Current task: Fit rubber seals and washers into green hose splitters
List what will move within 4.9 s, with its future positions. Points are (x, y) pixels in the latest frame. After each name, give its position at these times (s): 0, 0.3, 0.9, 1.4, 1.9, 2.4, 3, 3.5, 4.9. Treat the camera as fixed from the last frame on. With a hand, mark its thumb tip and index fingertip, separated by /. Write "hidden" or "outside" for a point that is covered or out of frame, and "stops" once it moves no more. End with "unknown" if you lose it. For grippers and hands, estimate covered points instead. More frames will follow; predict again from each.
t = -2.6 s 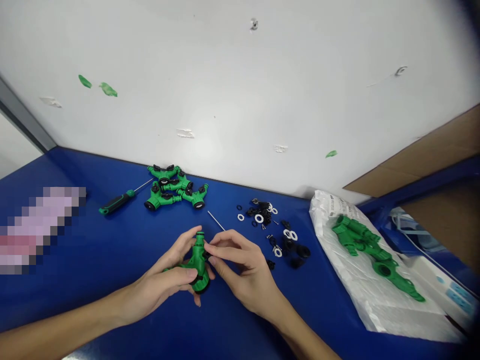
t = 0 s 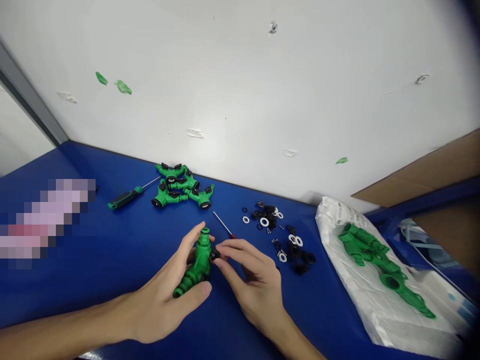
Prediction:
green hose splitter with black knobs: (199, 266) (202, 265) (204, 263) (200, 271) (200, 266) (198, 258) (197, 257) (197, 257) (197, 250)
black valve knob: (215, 255) (213, 259) (214, 256) (212, 259) (212, 253) (209, 247) (208, 248) (209, 249) (206, 242)
small metal screw: hidden hidden hidden hidden hidden hidden hidden (264, 234) (226, 247)
left hand: (206, 277)/(200, 224) (204, 279)/(206, 227) (200, 267)/(210, 227) (205, 287)/(200, 229) (208, 282)/(198, 224) (194, 234)/(215, 226) (194, 233)/(214, 228) (197, 235)/(215, 227) (197, 234)/(209, 220)
right hand: (218, 259)/(212, 252) (222, 264)/(206, 265) (219, 261)/(207, 253) (212, 261)/(208, 267) (210, 252)/(207, 259) (272, 224)/(267, 224) (272, 232)/(271, 236) (269, 233)/(268, 239) (232, 242)/(228, 247)

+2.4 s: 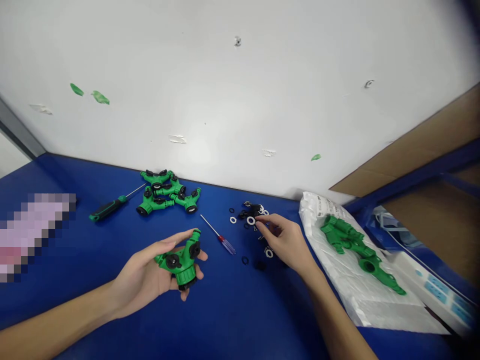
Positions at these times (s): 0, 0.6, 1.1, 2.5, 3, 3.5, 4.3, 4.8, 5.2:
green hose splitter with black knobs: (183, 262) (182, 260) (183, 261) (183, 254) (181, 252) (181, 254) (180, 251) (178, 250) (171, 261)
black valve knob: (194, 250) (193, 251) (194, 251) (192, 245) (190, 242) (191, 246) (189, 242) (188, 242) (186, 247)
small metal screw: hidden hidden (251, 231) (209, 247) (195, 243) (194, 247) (189, 245) stops
left hand: (178, 238)/(200, 229) (178, 237)/(199, 230) (181, 239)/(200, 229) (181, 238)/(194, 223) (177, 237)/(191, 220) (180, 240)/(193, 222) (176, 240)/(187, 218) (178, 247)/(185, 217) (181, 242)/(187, 229)
right hand: (256, 222)/(252, 222) (258, 230)/(257, 233) (255, 231)/(255, 236) (215, 242)/(211, 248) (201, 243)/(193, 253) (201, 246)/(195, 260) (192, 246)/(186, 250) (194, 242)/(192, 251) (188, 247)/(189, 254)

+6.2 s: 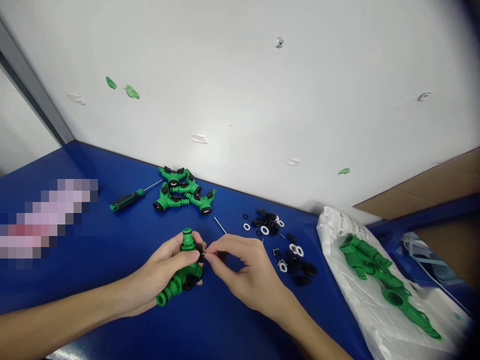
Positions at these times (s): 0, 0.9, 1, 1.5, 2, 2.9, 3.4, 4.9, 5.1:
green hose splitter with black knobs: (185, 270) (184, 270) (184, 270) (185, 270) (185, 271) (182, 262) (181, 254) (183, 261) (183, 261)
black valve knob: (199, 253) (199, 254) (198, 253) (199, 253) (200, 254) (196, 245) (194, 238) (197, 245) (198, 245)
small screwdriver with red and purple handle: (224, 231) (224, 231) (224, 231) (224, 231) (224, 231) (233, 244) (257, 246) (251, 253) (251, 253)
small metal screw: (204, 253) (202, 253) (202, 252) (203, 251) (204, 252) (200, 245) (198, 238) (202, 246) (202, 246)
left hand: (202, 247)/(201, 244) (201, 246)/(201, 243) (201, 246)/(201, 242) (201, 246)/(202, 243) (201, 246)/(202, 245) (199, 239)/(199, 238) (196, 232)/(196, 230) (199, 240)/(200, 237) (199, 241)/(200, 238)
right hand: (209, 255)/(204, 261) (208, 259)/(198, 262) (209, 257)/(200, 260) (206, 252)/(201, 258) (207, 252)/(205, 260) (235, 249)/(239, 249) (271, 252)/(267, 243) (268, 262)/(266, 251) (268, 261)/(264, 251)

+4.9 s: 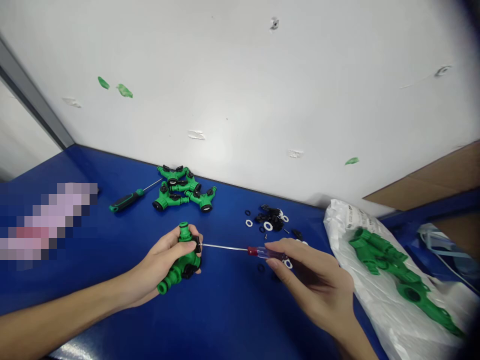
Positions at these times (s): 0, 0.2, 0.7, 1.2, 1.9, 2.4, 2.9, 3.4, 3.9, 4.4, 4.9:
green hose splitter with black knobs: (182, 261) (182, 261) (181, 263) (185, 266) (182, 262) (184, 268) (183, 264) (182, 251) (177, 244) stops
black valve knob: (197, 244) (197, 244) (196, 245) (199, 249) (196, 245) (198, 253) (198, 249) (195, 236) (190, 232) stops
small screwdriver with red and purple handle: (252, 251) (252, 251) (254, 252) (254, 254) (251, 260) (254, 267) (252, 264) (246, 239) (238, 241) (242, 244) (240, 245)
left hand: (198, 239)/(199, 236) (198, 240)/(199, 237) (198, 242)/(199, 239) (200, 242)/(200, 241) (197, 240)/(197, 239) (200, 245)/(200, 244) (200, 242)/(200, 240) (197, 231)/(196, 228) (195, 227)/(192, 226) stops
right hand: (271, 259)/(267, 248) (270, 258)/(265, 248) (271, 257)/(267, 248) (271, 250)/(260, 253) (253, 264)/(252, 259) (261, 264)/(256, 267) (253, 267)/(252, 262) (253, 239)/(247, 239) (243, 241)/(240, 240) (244, 248)/(242, 241) (241, 247)/(242, 247)

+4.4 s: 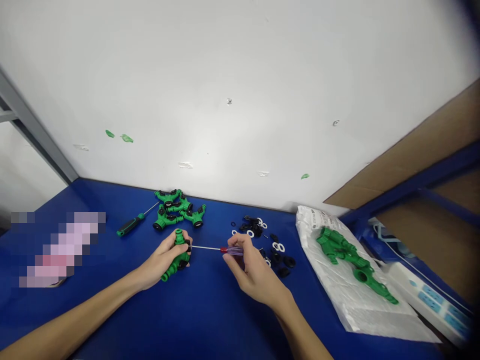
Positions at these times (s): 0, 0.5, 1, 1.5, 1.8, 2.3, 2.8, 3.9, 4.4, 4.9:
green hose splitter with black knobs: (179, 256) (177, 256) (177, 252) (177, 258) (177, 254) (177, 257) (176, 254) (174, 262) (164, 243) (181, 256)
small screwdriver with red and purple handle: (223, 250) (222, 251) (218, 252) (221, 254) (220, 251) (223, 252) (218, 256) (213, 260) (222, 244) (224, 250)
left hand: (190, 242)/(189, 242) (189, 240)/(188, 239) (190, 241)/(187, 238) (193, 245)/(189, 242) (191, 241)/(188, 239) (193, 245)/(190, 243) (189, 242)/(189, 240) (190, 246)/(188, 246) (174, 235)/(183, 226) (188, 237)/(185, 227)
right hand: (226, 253)/(225, 248) (223, 252)/(224, 252) (216, 258)/(216, 255) (220, 256)/(219, 256) (218, 256)/(219, 252) (220, 256)/(219, 249) (213, 263)/(213, 256) (212, 257)/(215, 269) (223, 243)/(224, 249) (195, 276)/(198, 252)

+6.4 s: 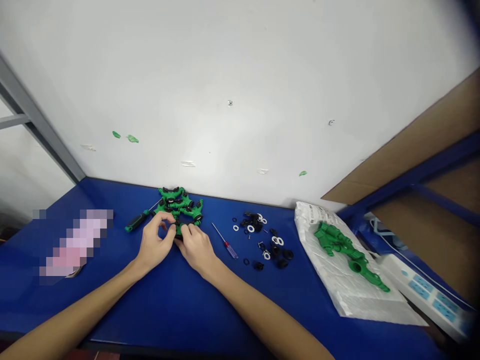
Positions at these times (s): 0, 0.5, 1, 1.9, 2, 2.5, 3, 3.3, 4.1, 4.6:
green hose splitter with black knobs: (175, 228) (185, 226) (186, 229) (181, 222) (176, 225) stops
screwdriver with green and black handle: (143, 215) (143, 215) (147, 216) (134, 207) stops
bare green hose splitter body: (328, 237) (328, 237) (335, 238) (340, 239) (344, 234) (207, 249) (201, 251) stops
small black plastic fitting: hidden hidden hidden hidden hidden hidden hidden (262, 219) (253, 239) (242, 243)
left hand: (174, 225)/(175, 222) (181, 232)/(185, 222) (178, 230)/(175, 226) (182, 234)/(185, 233) (183, 234)/(185, 233) (208, 255)/(210, 248) (205, 258)/(207, 253) stops
right hand: (176, 238)/(180, 236) (245, 225)/(244, 224) (329, 234)/(334, 232) (347, 236)/(339, 244) (355, 233)/(336, 238) (222, 243)/(217, 243) (255, 221)/(251, 215) (260, 219)/(258, 219) (245, 246)/(247, 236) (250, 231)/(248, 230)

